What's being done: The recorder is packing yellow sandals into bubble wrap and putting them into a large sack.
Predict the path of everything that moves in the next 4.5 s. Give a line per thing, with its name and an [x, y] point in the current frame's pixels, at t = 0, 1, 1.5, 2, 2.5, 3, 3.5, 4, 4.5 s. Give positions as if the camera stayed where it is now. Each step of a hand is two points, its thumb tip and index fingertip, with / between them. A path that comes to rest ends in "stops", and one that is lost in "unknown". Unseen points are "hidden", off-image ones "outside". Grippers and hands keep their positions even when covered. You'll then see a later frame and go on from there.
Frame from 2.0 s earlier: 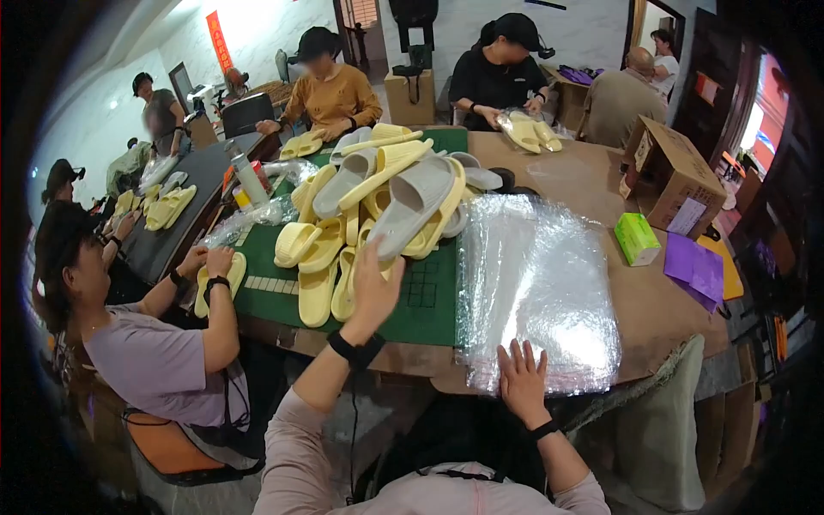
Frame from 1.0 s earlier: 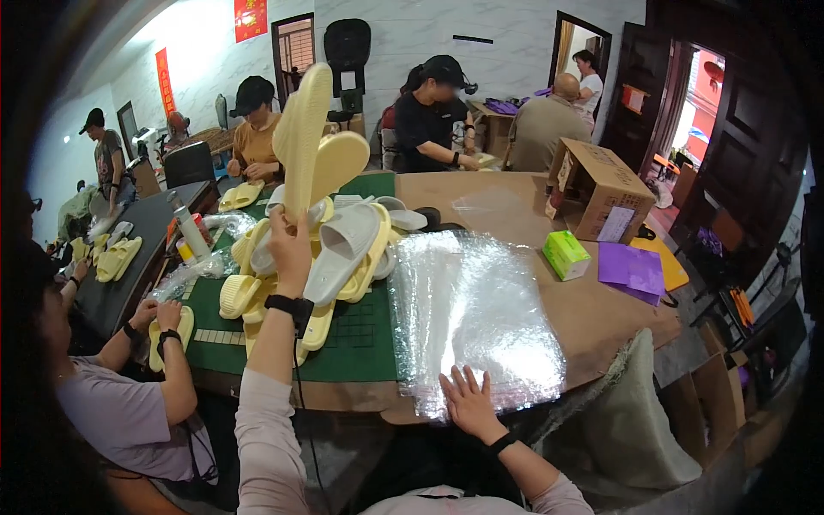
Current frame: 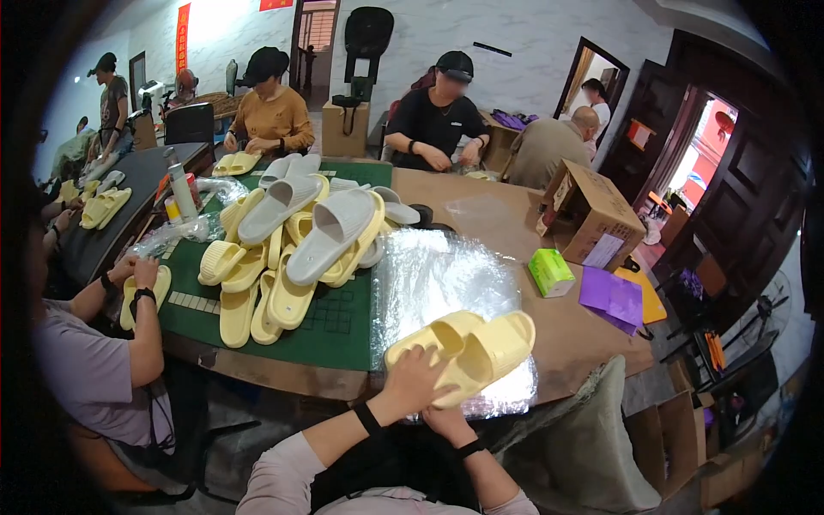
pair of yellow sandals: [466, 350] [476, 358] [452, 363] [454, 350] [452, 351] [448, 356] [454, 359] [441, 443] [464, 433]
left hand: [456, 387]/[446, 355] [461, 380]/[434, 365] [415, 371]/[415, 366] [431, 392]/[422, 381] [424, 427]/[428, 396] [419, 424]/[424, 396] [410, 416]/[414, 407] [422, 399]/[424, 384] [419, 386]/[428, 373]
right hand: [419, 402]/[416, 391] [437, 424]/[436, 402] [493, 397]/[490, 381] [462, 370]/[466, 358] [440, 363]/[445, 351] [446, 372]/[443, 358] [461, 372]/[456, 354] [472, 469]/[452, 450] [478, 454]/[466, 447]

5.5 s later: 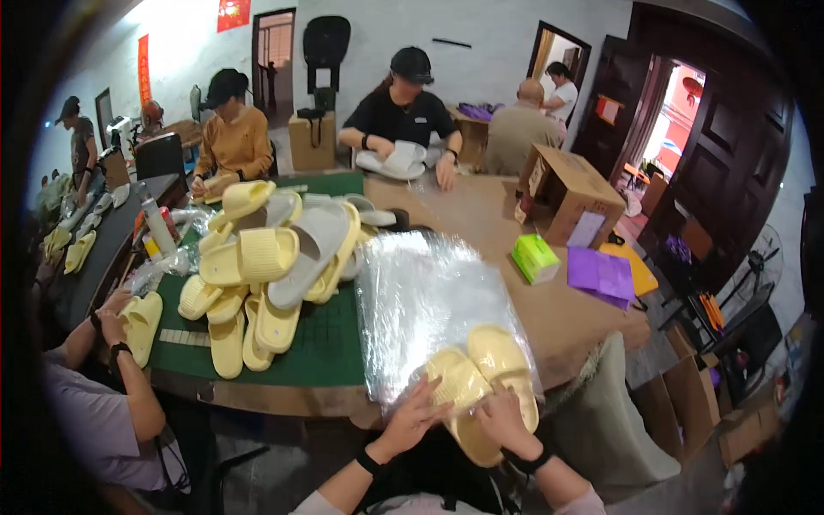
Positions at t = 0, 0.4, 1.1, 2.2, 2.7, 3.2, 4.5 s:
pair of yellow sandals: [480, 390] [465, 375] [455, 359] [461, 345] [462, 336] [464, 351] [531, 435]
clear plastic wrap bag: [442, 324] [445, 331] [441, 329] [449, 336] [451, 339] [456, 358] [524, 441]
left hand: [440, 416]/[455, 403] [444, 419]/[458, 406] [427, 401]/[431, 380] [423, 413]/[431, 395] [414, 410]/[423, 403] [433, 424]/[444, 413] [419, 416]/[421, 394]
right hand: [479, 409]/[481, 405] [465, 401]/[468, 392] [451, 416]/[448, 390] [477, 416]/[480, 378] [436, 437]/[452, 411] [456, 402]/[470, 373] [543, 438]/[545, 430]

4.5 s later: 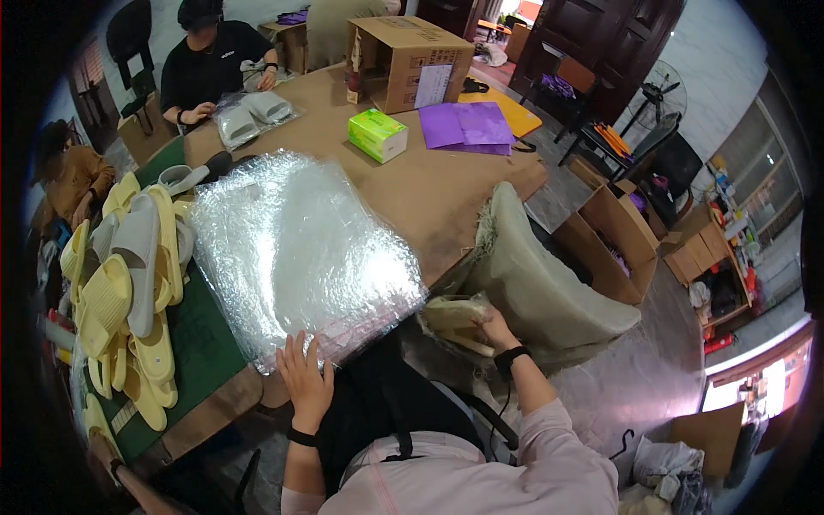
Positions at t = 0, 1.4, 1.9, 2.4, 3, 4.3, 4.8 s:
pair of yellow sandals: [94, 287] [94, 287] [94, 287] [94, 287] [94, 287] [97, 289] [117, 276]
large grey-green woven sack: [534, 290] [516, 301] [531, 300] [513, 313] [433, 387] [429, 412] [429, 412]
left hand: [327, 362]/[315, 339] [323, 362]/[312, 338] [337, 352]/[328, 328] [329, 359]/[317, 335] [349, 354]/[333, 328] [120, 326]/[95, 309] [117, 279]/[121, 274]
right hand: [475, 318]/[473, 308] [463, 365]/[482, 367] [473, 359]/[471, 353] [402, 401]/[403, 389] [382, 369]/[385, 361] [292, 351]/[280, 320] unknown

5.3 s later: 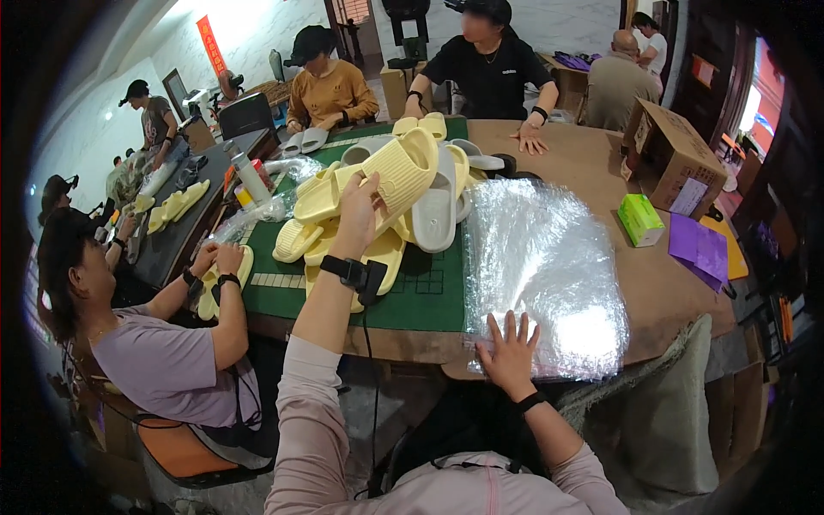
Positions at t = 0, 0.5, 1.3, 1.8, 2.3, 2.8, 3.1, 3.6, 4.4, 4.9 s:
pair of yellow sandals: [371, 187] [355, 217] [462, 223] [524, 284] [530, 297] [529, 296] [531, 303] [533, 295] [559, 335] [538, 415]
left hand: [376, 173]/[378, 169] [361, 208]/[346, 200] [456, 239]/[442, 215] [533, 281]/[529, 276] [496, 328]/[488, 309] [505, 358]/[505, 337] [514, 380]/[510, 340] [516, 384]/[506, 364] [510, 346]/[512, 340] [513, 346]/[514, 334]
right hand: [481, 345]/[492, 317] [480, 344]/[491, 316] [487, 344]/[500, 316] [489, 366]/[488, 345] [492, 347]/[497, 325] [546, 324]/[557, 304] [528, 325]/[539, 312] [517, 308]/[527, 293] [569, 367]/[569, 346] [568, 453]/[549, 418]

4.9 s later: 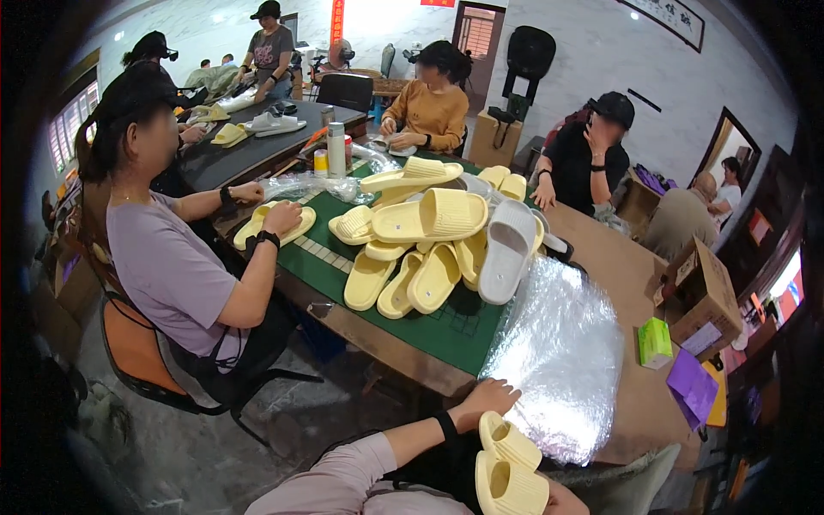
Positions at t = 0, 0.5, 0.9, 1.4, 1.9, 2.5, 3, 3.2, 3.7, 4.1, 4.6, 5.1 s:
pair of yellow sandals: [511, 471] [498, 487] [499, 485] [505, 477] [509, 469] [543, 460] [508, 474] [527, 461] [544, 440] [549, 438] [556, 414] [553, 382]
clear plastic wrap bag: [554, 358] [565, 359] [569, 364] [565, 358] [558, 358] [553, 354] [554, 353] [558, 356] [578, 358] [577, 358] [574, 366] [570, 365]
left hand: [507, 405]/[512, 395] [479, 397]/[484, 389] [495, 390]/[498, 383] [478, 422]/[498, 403] [490, 413]/[496, 403] [483, 421]/[488, 411] [499, 407]/[499, 401] [506, 398]/[512, 389] [520, 419]/[535, 410] [513, 411]/[529, 403] [526, 436]/[543, 432] [516, 431]/[531, 418]
right hand: [526, 512]/[518, 478] outside/[502, 483] [509, 513]/[502, 483] [518, 510]/[513, 475] [522, 504]/[516, 471] [544, 483]/[550, 457] [532, 506]/[518, 479] [533, 483]/[535, 462] [537, 452]/[544, 443] [536, 465]/[543, 456] [546, 433]/[551, 429] [530, 416]/[553, 389]

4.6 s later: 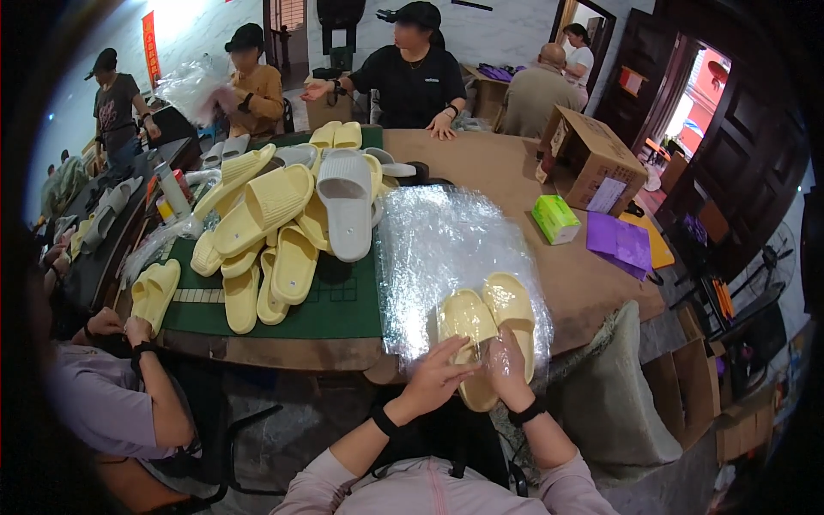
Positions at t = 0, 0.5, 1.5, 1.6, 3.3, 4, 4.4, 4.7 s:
pair of yellow sandals: [487, 335] [467, 306] [468, 292] [469, 293] [552, 390] hidden hidden hidden
clear plastic wrap bag: [465, 288] [461, 290] [464, 288] [465, 290] [553, 399] hidden hidden hidden
left hand: [464, 372]/[478, 361] [453, 371]/[460, 352] [440, 373]/[448, 367] [441, 373]/[449, 367] [434, 378]/[439, 348] [461, 379]/[464, 350] unknown
right hand: [487, 356]/[490, 351] [463, 348]/[470, 312] [483, 353]/[506, 320] [486, 351]/[507, 322] [568, 417]/[573, 410] [564, 438]/[570, 434] [444, 334]/[446, 328] [451, 336]/[453, 331]

